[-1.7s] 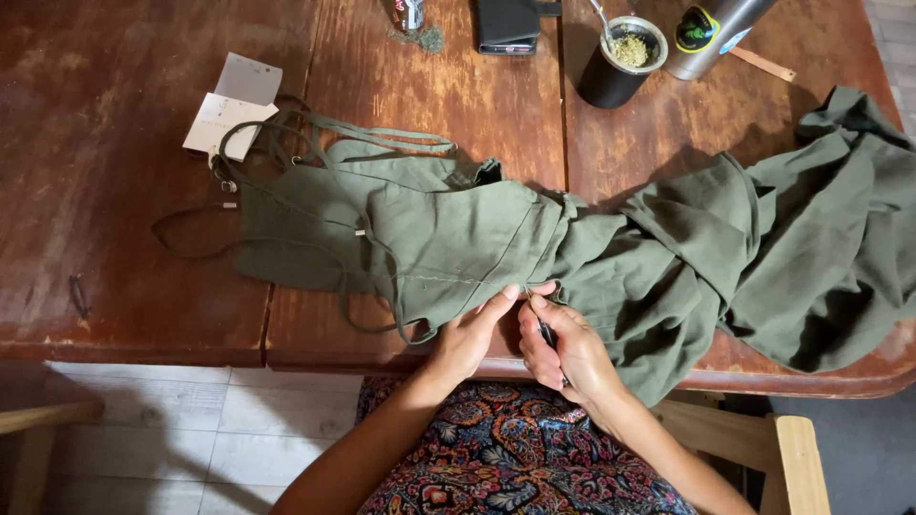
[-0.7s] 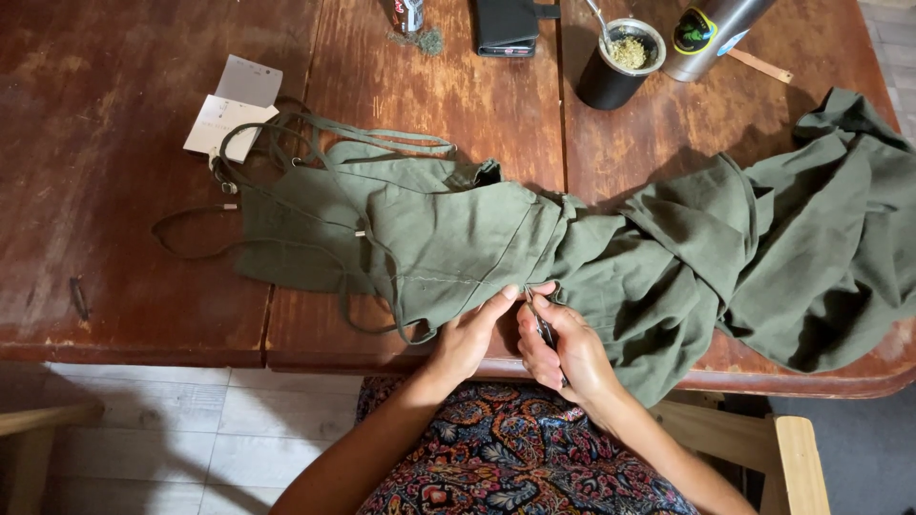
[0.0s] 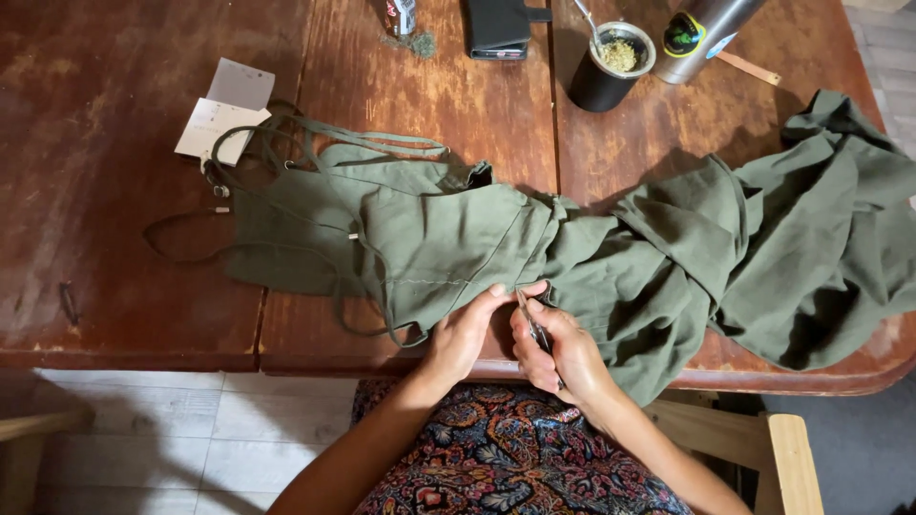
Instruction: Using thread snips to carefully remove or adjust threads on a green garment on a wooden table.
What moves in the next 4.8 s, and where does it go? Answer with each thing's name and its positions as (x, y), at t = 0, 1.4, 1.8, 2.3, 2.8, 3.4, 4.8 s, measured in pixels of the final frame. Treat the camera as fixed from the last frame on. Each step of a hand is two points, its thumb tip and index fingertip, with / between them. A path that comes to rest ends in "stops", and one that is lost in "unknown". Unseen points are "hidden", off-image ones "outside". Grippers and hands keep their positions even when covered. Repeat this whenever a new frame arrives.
left hand: (528, 271)/(538, 275) (524, 276)/(528, 268) (523, 272)/(528, 271) (521, 278)/(527, 272) (520, 276)/(527, 271) (511, 282)/(517, 282) (508, 276)/(522, 274)

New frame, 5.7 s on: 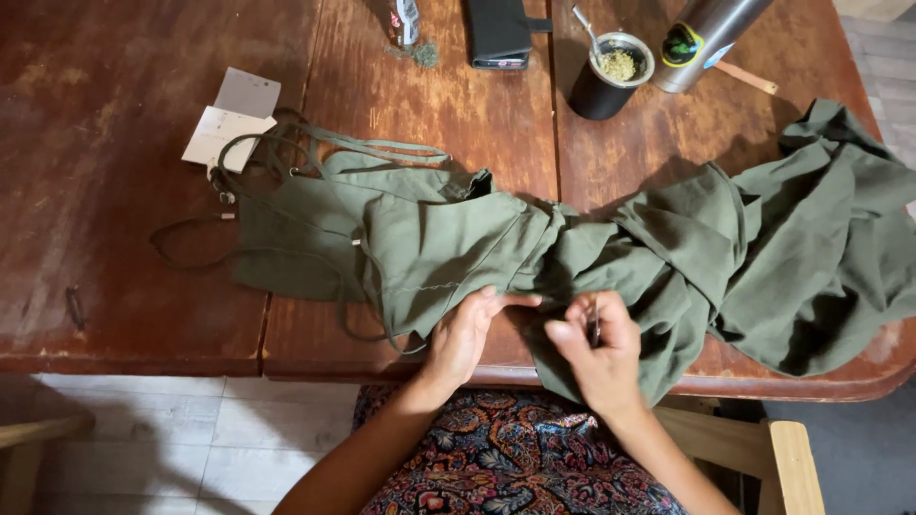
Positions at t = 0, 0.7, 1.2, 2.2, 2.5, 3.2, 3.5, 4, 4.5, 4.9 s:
metal thread snips: (594, 325) (624, 294) (595, 301) (541, 329) stops
left hand: (497, 285)/(533, 290) (514, 293)/(531, 314) (495, 290)/(529, 288) (518, 288)/(524, 281) (518, 288)/(523, 280) (524, 292)/(523, 276) (526, 295)/(526, 285) (516, 285)/(529, 282) (524, 289)/(532, 290) (521, 296)/(528, 294)
right hand: (553, 320)/(571, 312) (593, 284)/(603, 284) (561, 304)/(573, 300) (542, 305)/(523, 332) stops

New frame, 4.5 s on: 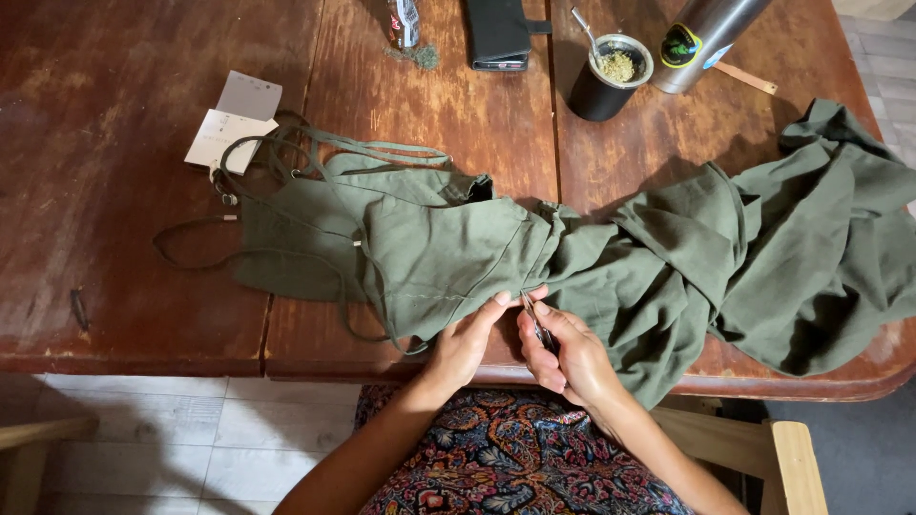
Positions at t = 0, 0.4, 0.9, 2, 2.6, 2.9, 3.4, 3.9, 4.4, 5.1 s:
left hand: (525, 288)/(533, 289) (522, 295)/(529, 293) (514, 284)/(530, 282) (502, 286)/(525, 284) (515, 286)/(527, 284) (520, 283)/(533, 279) (517, 299)/(523, 292) (489, 311)/(498, 308) (520, 280)/(538, 282) (524, 280)/(541, 285)
right hand: (540, 303)/(524, 334) (541, 303)/(525, 330) (545, 302)/(535, 350) (552, 296)/(552, 357) (536, 304)/(519, 340) (538, 304)/(520, 336) (540, 304)/(524, 337) (554, 294)/(551, 354) (535, 305)/(521, 347) (536, 307)/(520, 338)

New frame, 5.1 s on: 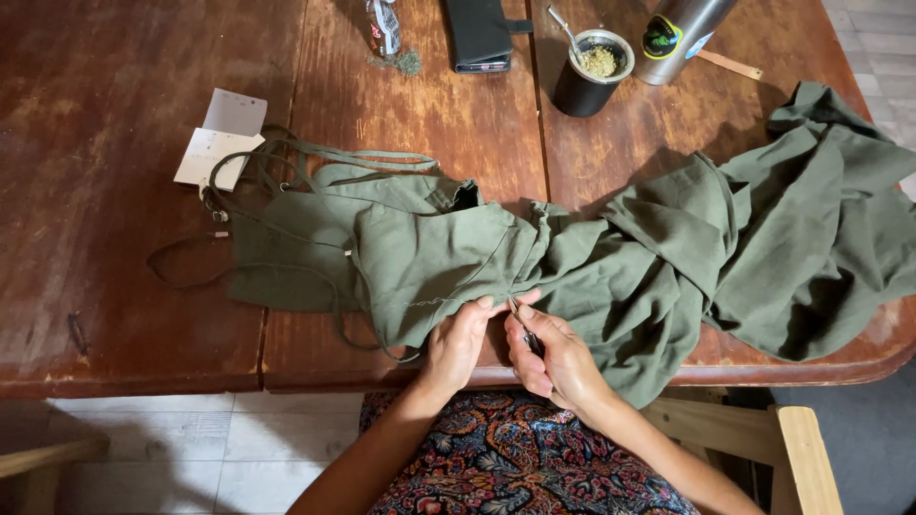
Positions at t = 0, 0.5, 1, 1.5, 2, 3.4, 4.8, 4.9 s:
left hand: (511, 282)/(529, 286) (512, 284)/(525, 281) (509, 286)/(526, 289) (503, 283)/(523, 287) (506, 289)/(520, 298) (497, 282)/(516, 295) stops

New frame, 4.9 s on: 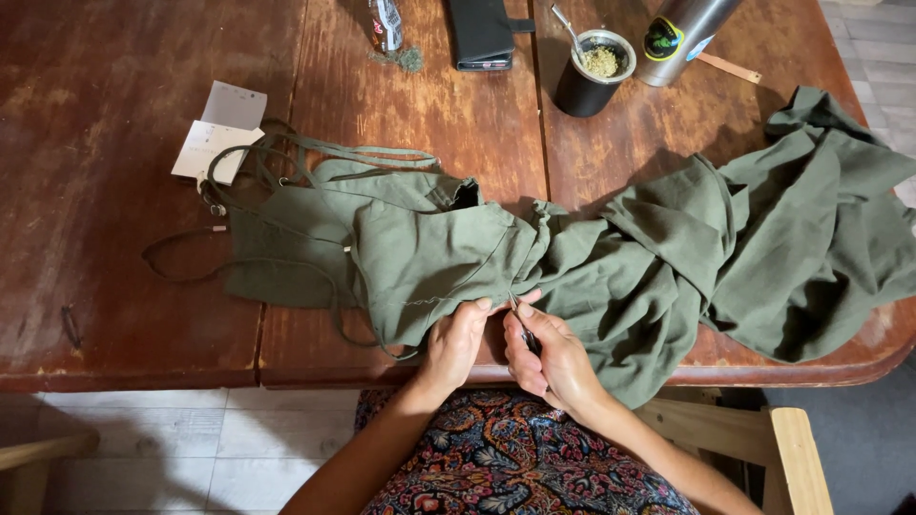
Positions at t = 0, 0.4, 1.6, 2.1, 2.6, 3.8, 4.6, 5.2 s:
green strappy dress: (544, 257) (542, 256) (522, 258) (529, 253) (519, 254) stops
metal thread snips: (528, 335) (577, 314) (563, 285) (564, 282) (543, 299) (531, 281) (536, 291) (541, 303)
left hand: (492, 280)/(510, 298) (494, 292)/(523, 295) (449, 258)/(459, 276) (467, 303)/(473, 281) (465, 287)/(466, 281) (448, 338)/(452, 341) (413, 274)/(414, 276) (171, 258)/(128, 220)
right hand: (525, 306)/(512, 338) (525, 321)/(551, 297) (530, 282)/(536, 286) (530, 281)/(535, 284) (511, 285)/(518, 276) (497, 278)/(505, 269) (495, 293)/(506, 280) (501, 313)/(516, 297)

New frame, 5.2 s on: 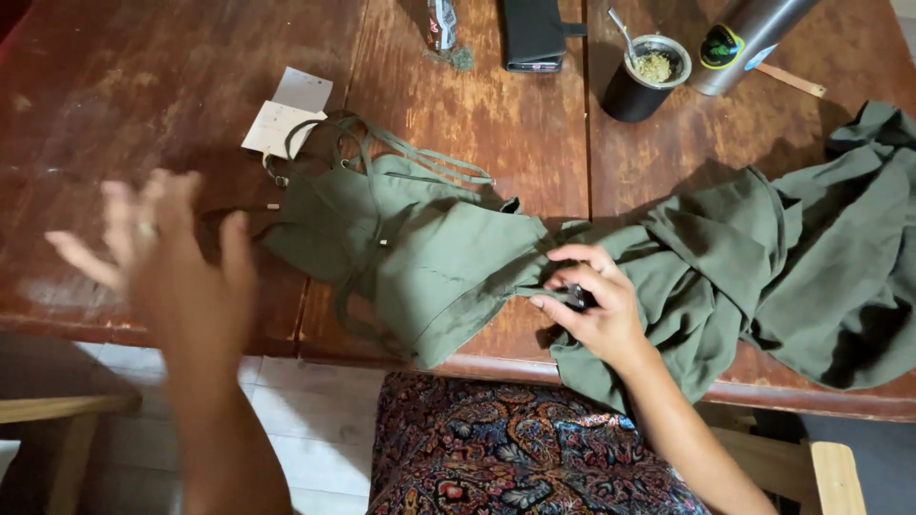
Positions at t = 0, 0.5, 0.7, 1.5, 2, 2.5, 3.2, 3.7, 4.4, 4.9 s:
green strappy dress: (558, 246) (565, 256) (567, 253) (579, 259) (577, 262) (583, 256) (585, 250) (582, 257) stops
metal thread snips: (575, 295) (584, 311) (584, 320) (606, 303) (612, 306) (625, 294) (629, 294) (669, 285) (542, 317) (540, 316)
left hand: (233, 220)/(199, 181) (514, 277)/(533, 304) (507, 277)/(525, 307) (510, 300)/(509, 338) (510, 303)/(508, 335) (508, 287)/(525, 313) (511, 286)/(523, 294) (515, 284)/(547, 287) (522, 281)/(539, 288) (524, 276)/(549, 308)
right hand: (535, 302)/(550, 287) (544, 313)/(561, 295) (548, 313)/(552, 305) (573, 293)/(573, 306) (577, 296)/(578, 306) (588, 285)/(589, 291) (589, 275)/(597, 278) (712, 262)/(647, 259) (552, 298)/(523, 316) (546, 297)/(520, 319)

